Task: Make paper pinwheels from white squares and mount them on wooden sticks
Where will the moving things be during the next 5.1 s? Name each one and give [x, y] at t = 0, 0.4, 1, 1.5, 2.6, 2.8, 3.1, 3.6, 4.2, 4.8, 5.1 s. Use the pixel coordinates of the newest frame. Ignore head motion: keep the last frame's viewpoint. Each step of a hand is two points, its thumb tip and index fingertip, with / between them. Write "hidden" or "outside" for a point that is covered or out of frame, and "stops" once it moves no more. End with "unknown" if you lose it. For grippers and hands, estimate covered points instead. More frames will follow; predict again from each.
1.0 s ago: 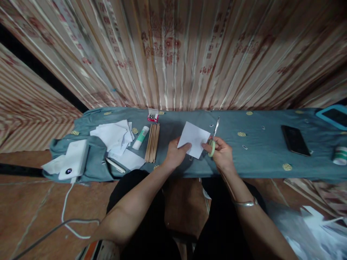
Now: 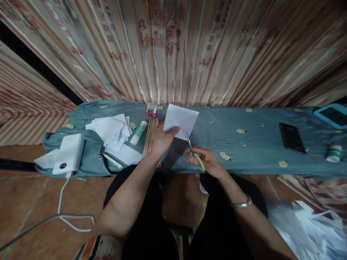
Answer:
white paper square: [181, 121] [182, 123] [182, 124] [183, 124] [184, 126] [184, 126] [184, 126] [183, 125] [192, 135] [196, 134] [190, 130]
green-handled scissors: [193, 152] [193, 152] [193, 152] [193, 152] [193, 151] [193, 151] [193, 151] [192, 152] [221, 137] [218, 138] [213, 142]
left hand: [180, 128]/[178, 126] [181, 129]/[178, 127] [181, 130]/[178, 128] [182, 131]/[178, 128] [183, 132]/[180, 129] [183, 132]/[180, 128] [183, 132]/[179, 129] [182, 131]/[178, 127] [185, 139]/[186, 128] [195, 139]/[192, 135] [189, 133]/[186, 133]
right hand: [186, 159]/[184, 156] [187, 160]/[184, 157] [187, 161]/[185, 157] [187, 161]/[186, 157] [186, 161]/[187, 156] [186, 161]/[187, 156] [186, 161]/[187, 156] [185, 162]/[186, 157] [209, 140]/[209, 136] [205, 139]/[208, 137] [205, 145]/[203, 142]

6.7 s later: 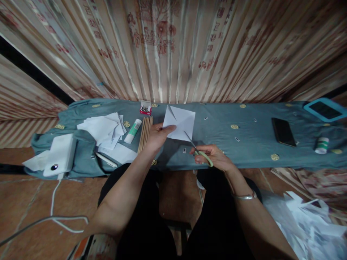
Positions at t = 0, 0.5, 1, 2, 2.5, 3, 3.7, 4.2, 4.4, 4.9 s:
white paper square: [179, 123] [181, 126] [182, 127] [182, 126] [176, 122] [192, 143] [197, 131] [185, 129] [176, 122] [176, 120]
green-handled scissors: [197, 149] [197, 150] [197, 150] [197, 150] [208, 148] [218, 135] [218, 134] [204, 139] [195, 147] [188, 152]
left hand: [178, 127]/[176, 126] [180, 129]/[178, 129] [180, 130]/[178, 130] [180, 130]/[178, 130] [176, 126]/[174, 125] [188, 145]/[185, 148] [190, 132]/[188, 128] [188, 135]/[183, 132] [182, 127]/[176, 126] [180, 126]/[175, 124]
right hand: [193, 161]/[191, 155] [192, 162]/[190, 154] [192, 161]/[191, 154] [192, 158]/[192, 154] [202, 154]/[201, 152] [205, 141]/[211, 132] [205, 137]/[210, 133] [194, 141]/[197, 138] [189, 151]/[186, 150] [181, 159]/[181, 158]

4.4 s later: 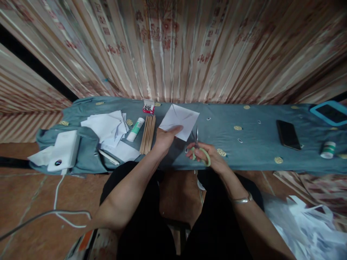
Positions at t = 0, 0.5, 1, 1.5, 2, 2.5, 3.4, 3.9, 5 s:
white paper square: [179, 121] [179, 120] [180, 120] [181, 122] [180, 122] [182, 123] [184, 125] [183, 125] [185, 144]
green-handled scissors: [198, 147] [188, 152] [190, 151] [190, 152] [191, 151] [193, 150] [194, 150] [195, 150] [209, 139]
left hand: [185, 127]/[179, 125] [183, 125]/[178, 123] [184, 126]/[179, 124] [185, 127]/[179, 125] [183, 126]/[179, 126] [184, 129]/[179, 128] [186, 131]/[181, 130] [185, 131]/[181, 130] [187, 148]/[186, 145]
right hand: [192, 150]/[188, 150] [184, 158]/[184, 158] [184, 157]/[184, 159] [184, 157]/[184, 159] [183, 159]/[185, 158] [184, 157]/[185, 157] [184, 157]/[185, 156] [184, 156]/[187, 157] [211, 143]/[214, 139]

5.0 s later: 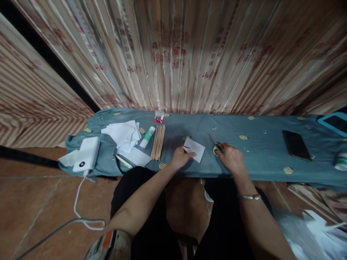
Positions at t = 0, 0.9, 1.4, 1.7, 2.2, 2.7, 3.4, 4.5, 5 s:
green and white glue stick: [148, 136] [148, 136] [150, 136] [155, 133] [192, 143] [204, 139] [211, 136] [197, 139] [194, 139]
left hand: [195, 154]/[194, 151] [167, 142]/[169, 139] [151, 142]/[148, 133] [156, 139]/[155, 133] [191, 150]/[189, 147] [172, 144]/[175, 141] [193, 167]/[195, 154] [196, 169]/[197, 155] [196, 168]/[196, 155]
right hand: [218, 151]/[221, 147] [207, 145]/[203, 143] [203, 145]/[200, 144] [201, 145]/[198, 143] [195, 141]/[193, 143] [206, 136]/[206, 138] [208, 137]/[212, 136] [193, 143]/[197, 140] [190, 144]/[194, 142]

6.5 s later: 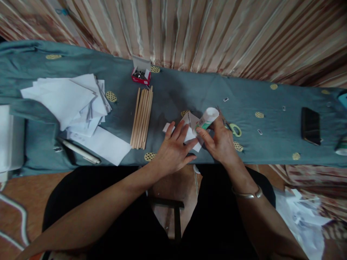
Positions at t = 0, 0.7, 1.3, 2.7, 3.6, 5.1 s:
white paper square: [190, 131] [190, 131] [190, 131] [190, 131] [190, 131] [194, 137]
green and white glue stick: [205, 121] [202, 118] [224, 117] [210, 122] [193, 120] [177, 112]
white glue stick cap: [166, 128] [166, 128] [166, 128] [183, 126] [177, 126] [165, 119]
left hand: [195, 158]/[197, 139] [194, 157]/[197, 140] [193, 158]/[197, 140] [184, 132]/[186, 121] [184, 128]/[182, 121] [194, 154]/[196, 149]
right hand: [197, 129]/[201, 122] [193, 126]/[199, 119] [222, 117]/[218, 119] [218, 122]/[215, 121] [204, 122]/[200, 120] [199, 151]/[197, 151]

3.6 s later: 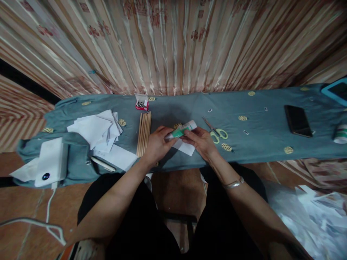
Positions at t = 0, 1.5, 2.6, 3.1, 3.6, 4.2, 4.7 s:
green and white glue stick: [182, 131] [170, 126] stops
white glue stick cap: [169, 136] [161, 133] stops
left hand: [176, 138]/[174, 132] [187, 157]/[189, 154] [186, 158]/[190, 156] [186, 158]/[190, 157] [186, 158]/[189, 157] [178, 148]/[180, 149] [175, 150]/[180, 141]
right hand: [186, 131]/[187, 130] [191, 155]/[191, 155] [191, 153]/[190, 152] [191, 153]/[189, 151] [194, 155]/[184, 151] [202, 151]/[193, 142] [200, 154]/[192, 149]

